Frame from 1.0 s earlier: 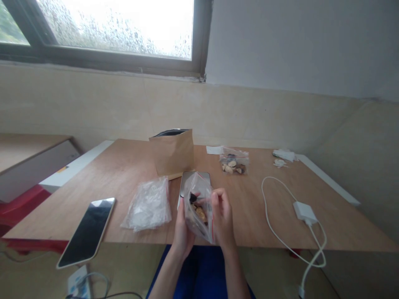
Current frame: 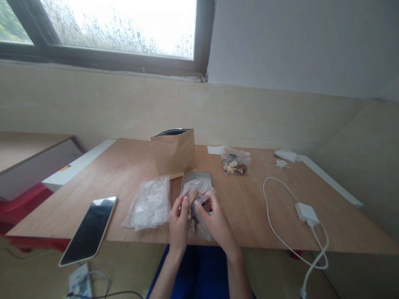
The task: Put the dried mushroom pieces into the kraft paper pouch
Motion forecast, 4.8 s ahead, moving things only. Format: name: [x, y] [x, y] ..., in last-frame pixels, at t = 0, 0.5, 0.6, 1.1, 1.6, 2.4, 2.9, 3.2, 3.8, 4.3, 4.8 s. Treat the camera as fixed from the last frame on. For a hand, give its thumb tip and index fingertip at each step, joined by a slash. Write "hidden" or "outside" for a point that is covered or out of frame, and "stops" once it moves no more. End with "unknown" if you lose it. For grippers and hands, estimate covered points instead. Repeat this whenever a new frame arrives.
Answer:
clear plastic zip bag: [198, 209] [196, 209] [195, 208] [192, 205] [168, 185] [166, 187] [165, 187] [167, 189] [171, 188] stops
handful of brown dried mushroom pieces: [205, 207] [203, 202] [202, 202] [206, 197] [206, 193] [176, 129] hidden hidden hidden hidden hidden
handful of pale and dark dried mushroom slices: [194, 221] [193, 218] [192, 218] [190, 213] [168, 191] [166, 196] [165, 196] [168, 196] [176, 189] [181, 187] [187, 183]
left hand: [188, 198]/[190, 193] [189, 197]/[189, 203] [190, 197]/[189, 204] [177, 194]/[180, 198] [162, 188]/[169, 180] [162, 191]/[168, 182] [161, 192]/[166, 183] [164, 192]/[166, 185] [168, 197]/[169, 188] [173, 192]/[171, 187] [169, 192]/[167, 188]
right hand: [197, 202]/[198, 195] [194, 201]/[195, 190] [193, 200]/[195, 189] [197, 195]/[202, 193] [210, 189]/[208, 185] [173, 131]/[170, 125] [173, 137]/[170, 129] [166, 172]/[159, 178] [171, 194]/[168, 187] [173, 192]/[171, 183] [178, 182]/[177, 178]

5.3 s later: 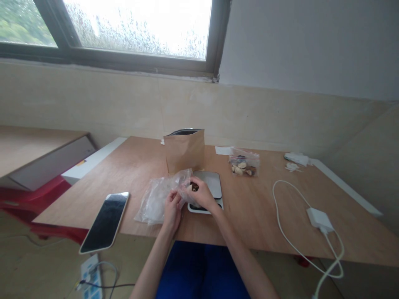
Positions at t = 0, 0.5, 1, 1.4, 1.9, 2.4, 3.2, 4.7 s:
clear plastic zip bag: [180, 187] [179, 189] [179, 190] [179, 190] [179, 190] [178, 189] [178, 190] [170, 193]
handful of pale and dark dried mushroom slices: [194, 187] [200, 161] [179, 127] [183, 129] [184, 133] [190, 130] hidden hidden
left hand: [182, 192]/[179, 191] [177, 189]/[176, 189] [177, 189]/[176, 189] [177, 189]/[176, 189] [177, 189]/[176, 190] [177, 189]/[177, 189] [177, 189]/[177, 190] [165, 182]/[160, 183]
right hand: [184, 188]/[183, 185] [198, 153]/[199, 153] [176, 126]/[173, 126] [178, 129]/[176, 129] [178, 132]/[175, 132] [182, 130]/[181, 129] [179, 133]/[183, 137] [230, 172]/[228, 171]

